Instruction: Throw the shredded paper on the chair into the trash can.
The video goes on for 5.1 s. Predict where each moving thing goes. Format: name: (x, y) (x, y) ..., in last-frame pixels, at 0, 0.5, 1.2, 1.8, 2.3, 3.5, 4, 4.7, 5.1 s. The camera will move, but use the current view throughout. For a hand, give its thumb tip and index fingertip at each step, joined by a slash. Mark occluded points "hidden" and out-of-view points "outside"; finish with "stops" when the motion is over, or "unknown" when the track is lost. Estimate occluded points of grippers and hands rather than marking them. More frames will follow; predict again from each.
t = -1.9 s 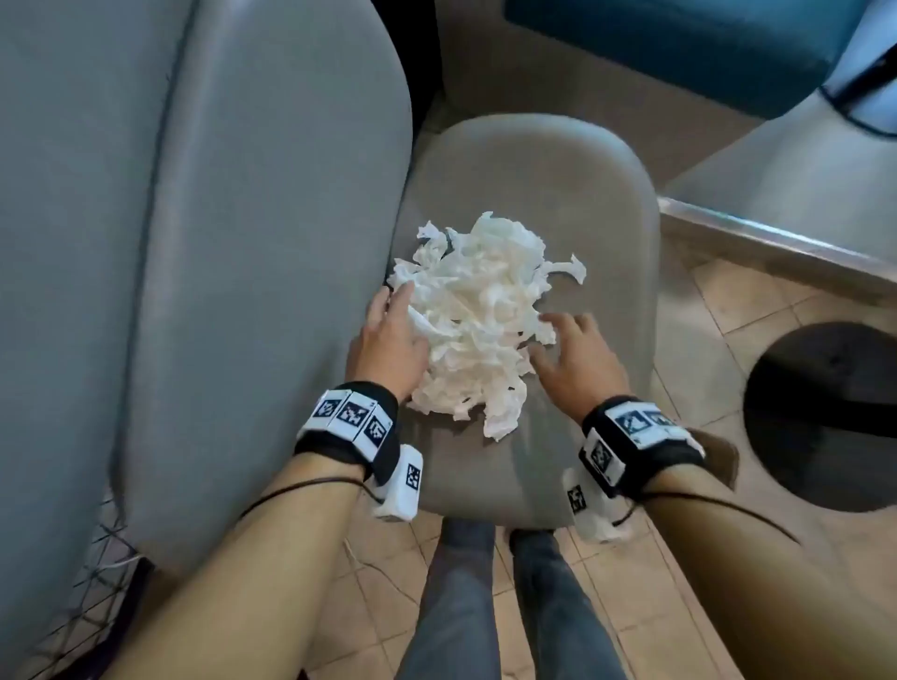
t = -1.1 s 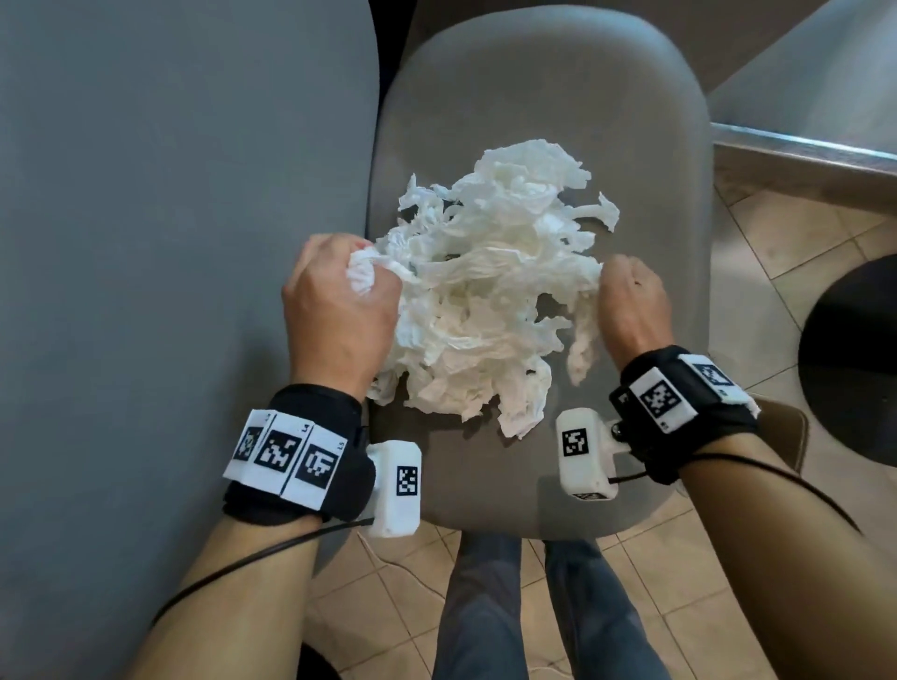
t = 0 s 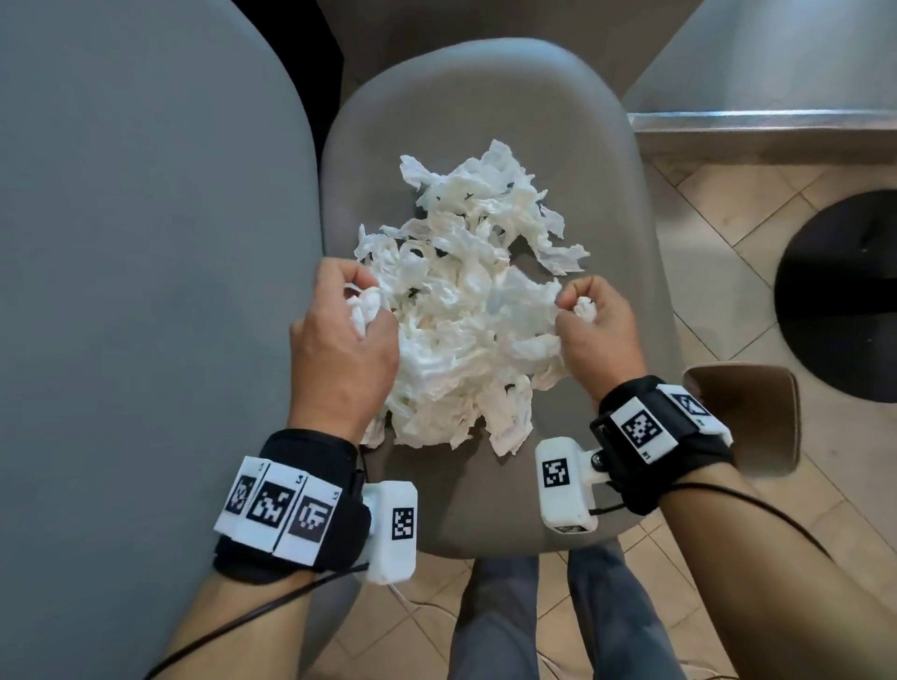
pile of white shredded paper: (462, 308) (463, 301) (451, 306) (462, 283) (442, 303) stops
wad of white paper shreds: (561, 329) (582, 397) (691, 488) (779, 544) (792, 521) (702, 405) stops
left hand: (378, 308)/(376, 291) (474, 256)/(474, 233) (484, 246)/(488, 217) (619, 284)/(597, 290) (845, 466)/(845, 474) (708, 543)/(726, 510) outside (432, 676)/(451, 631) (397, 392)/(390, 341)
right hand: (568, 327)/(559, 309) (594, 382)/(603, 372) (685, 458)/(699, 431) (803, 514)/(817, 508) (819, 505)/(818, 482) (774, 545)/(763, 519) unknown

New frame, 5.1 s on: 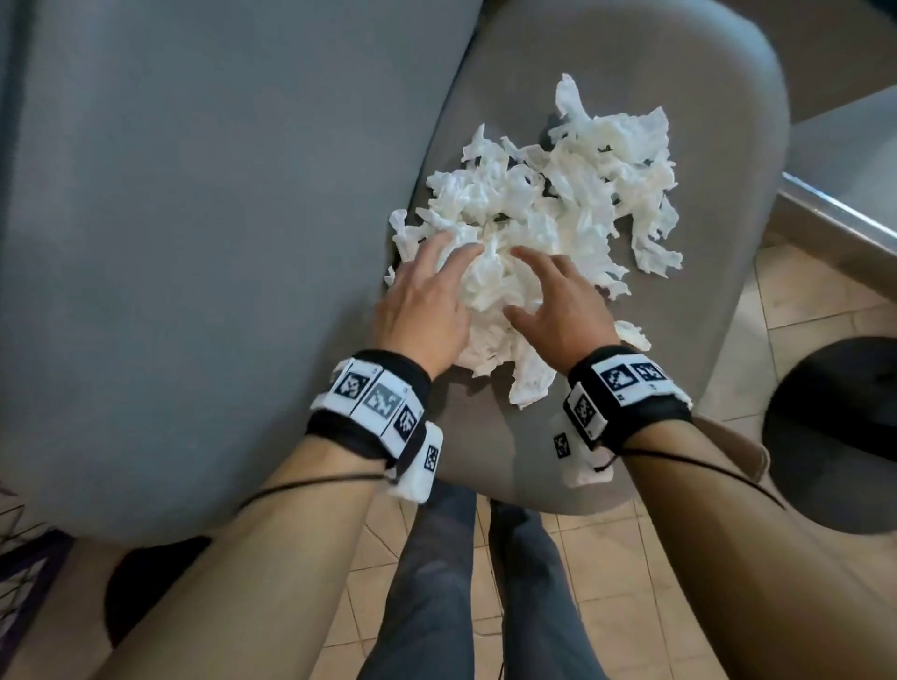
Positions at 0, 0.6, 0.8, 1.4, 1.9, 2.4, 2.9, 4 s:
pile of white shredded paper: (533, 231) (534, 251) (523, 253) (521, 255) (519, 232) (509, 241) stops
wad of white paper shreds: hidden (606, 330) (587, 361) (565, 376) (611, 390) (633, 413) (612, 419) (727, 520)
left hand: (458, 303)/(477, 252) (436, 273)/(419, 305) (463, 347)/(458, 340) (462, 358)/(449, 366) (484, 348)/(492, 343) (583, 365)/(613, 352) (643, 390)/(652, 367) (751, 528)/(738, 515)
right hand: (506, 307)/(510, 252) (606, 293)/(607, 317) (610, 337)/(608, 312) (575, 347)/(582, 346) (654, 381)/(660, 375) (719, 370)/(676, 401) (671, 435)/(683, 434) (784, 545)/(813, 548)

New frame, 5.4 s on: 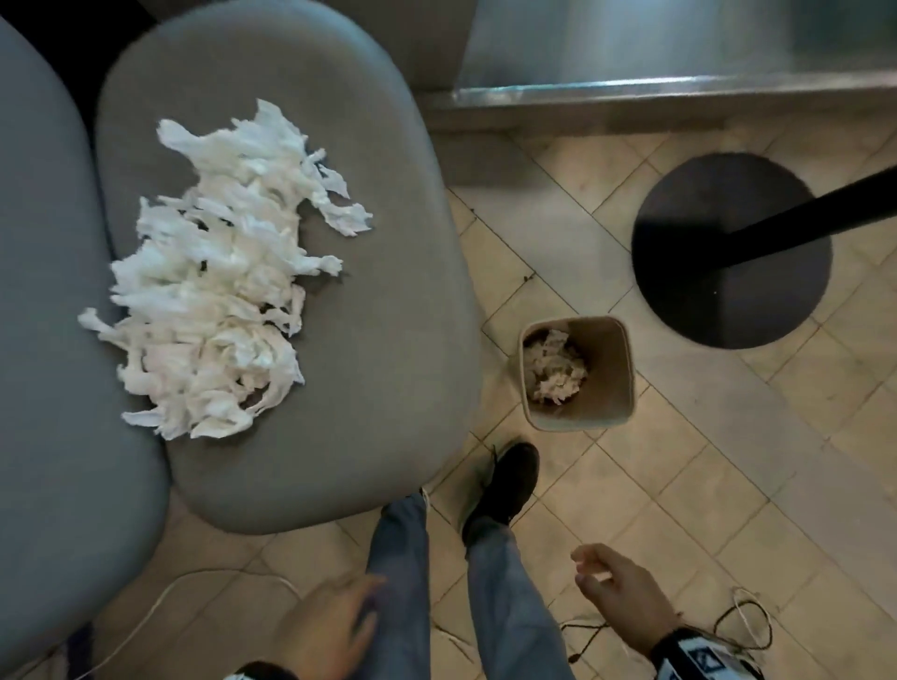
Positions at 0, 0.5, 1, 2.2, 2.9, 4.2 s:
pile of white shredded paper: (224, 280) (224, 280) (224, 280) (229, 270) (259, 280) (226, 280)
wad of white paper shreds: hidden hidden hidden (274, 245) (303, 246) (333, 285)

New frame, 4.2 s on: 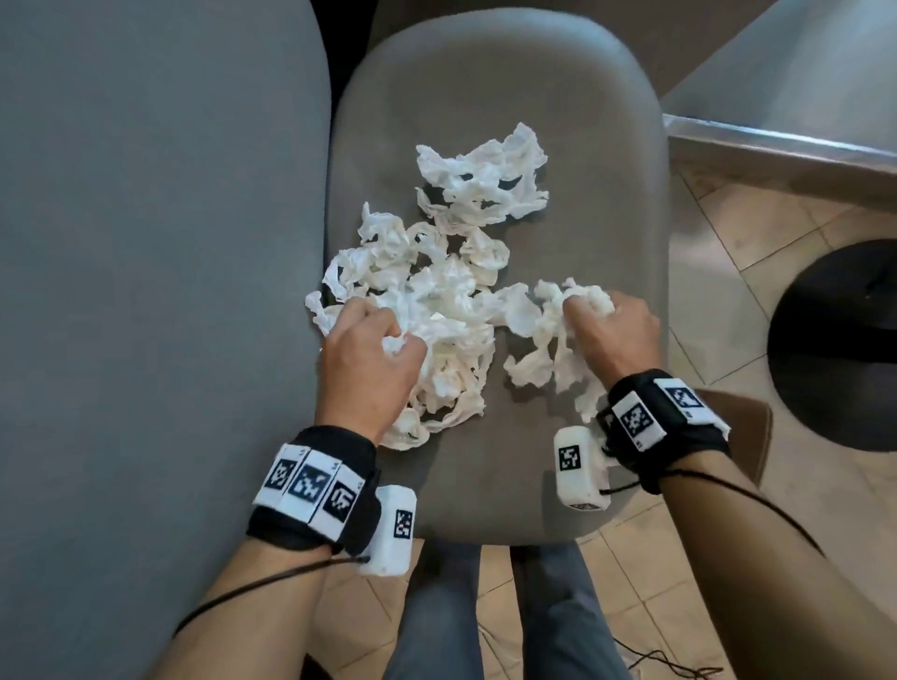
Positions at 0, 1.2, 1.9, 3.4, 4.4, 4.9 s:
pile of white shredded paper: (435, 294) (413, 312) stops
wad of white paper shreds: (563, 339) (567, 401) (577, 419) (700, 450) (679, 429) (679, 429)
left hand: (411, 337)/(401, 348) (543, 374)/(558, 326) (569, 403)/(547, 419) (704, 481)/(719, 444) unknown
right hand: (576, 298)/(579, 327) (587, 404)/(606, 371) (620, 444)/(626, 437) (716, 477)/(738, 448) unknown

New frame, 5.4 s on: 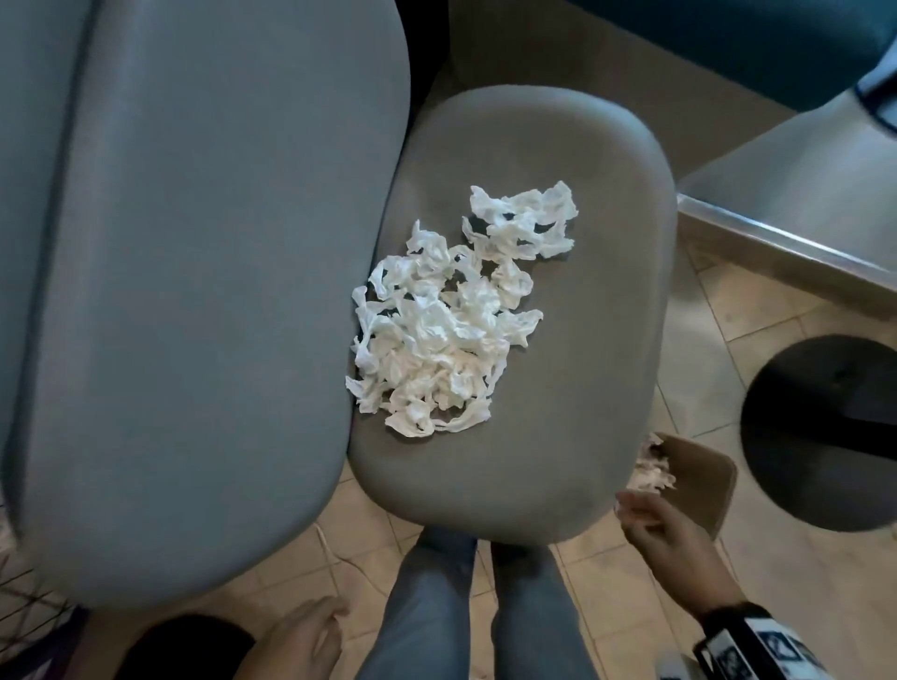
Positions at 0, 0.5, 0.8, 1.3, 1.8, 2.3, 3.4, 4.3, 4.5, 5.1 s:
pile of white shredded paper: (448, 315) (448, 315) (464, 316) (458, 335) (460, 353) (458, 347) (449, 359) (434, 347) stops
wad of white paper shreds: hidden hidden (517, 222) (514, 246) (518, 282) (551, 278) (540, 333) (612, 446) (652, 520) (687, 588)
left hand: outside/(350, 642) (433, 343)/(440, 329) (435, 257)/(439, 230) (418, 238)/(429, 235) (478, 248)/(462, 239) (431, 220)/(447, 233) (413, 288)/(404, 308) (487, 399)/(509, 395) (544, 448)/(578, 447) (715, 577)/(720, 566)
right hand: (623, 525)/(614, 504) (557, 287)/(553, 264) (507, 245)/(512, 194) (534, 229)/(535, 236) (501, 280)/(532, 278) (564, 266)/(565, 268) (538, 316)/(550, 342) (608, 388)/(628, 404) (680, 462)/(650, 495) (725, 576)/(721, 567)

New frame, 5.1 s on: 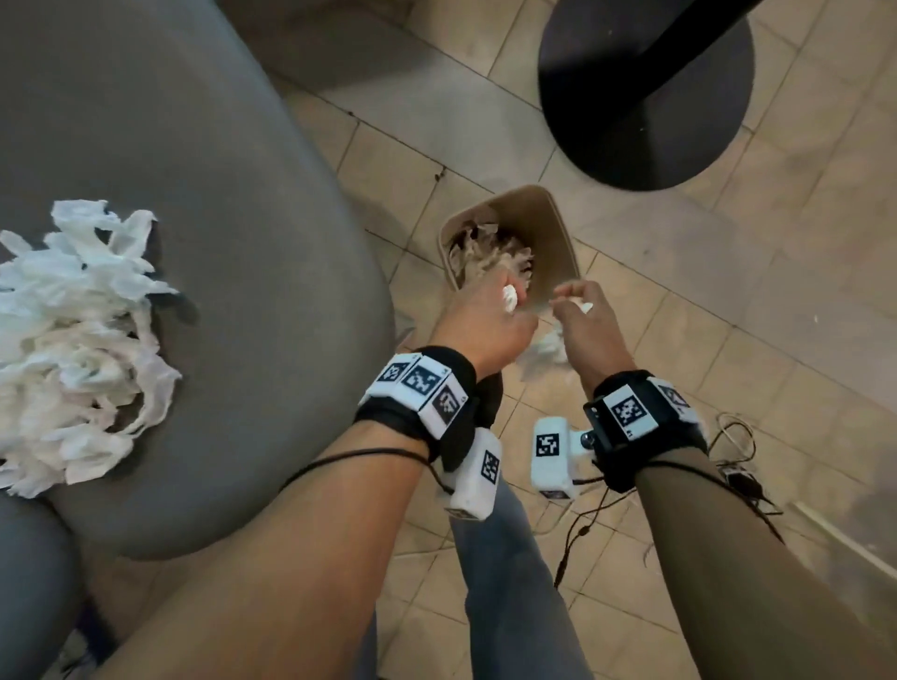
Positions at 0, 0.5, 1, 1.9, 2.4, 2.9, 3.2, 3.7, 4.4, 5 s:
pile of white shredded paper: (77, 351) (77, 351) (77, 351) (77, 351) (77, 351) (77, 351) (73, 350) (19, 355) (59, 333) (8, 350)
wad of white paper shreds: (554, 344) (525, 267) (492, 268) (492, 268) (492, 268) (492, 268) (492, 268) hidden hidden hidden
wad of white paper shreds: hidden hidden hidden hidden hidden hidden (97, 256) (107, 271) (103, 271) (173, 288)
left hand: (531, 316)/(530, 300) (524, 287)/(516, 237) (492, 395)/(492, 353) unknown
right hand: (559, 303)/(551, 297) (524, 235)/(528, 238) (558, 352)/(551, 347) unknown

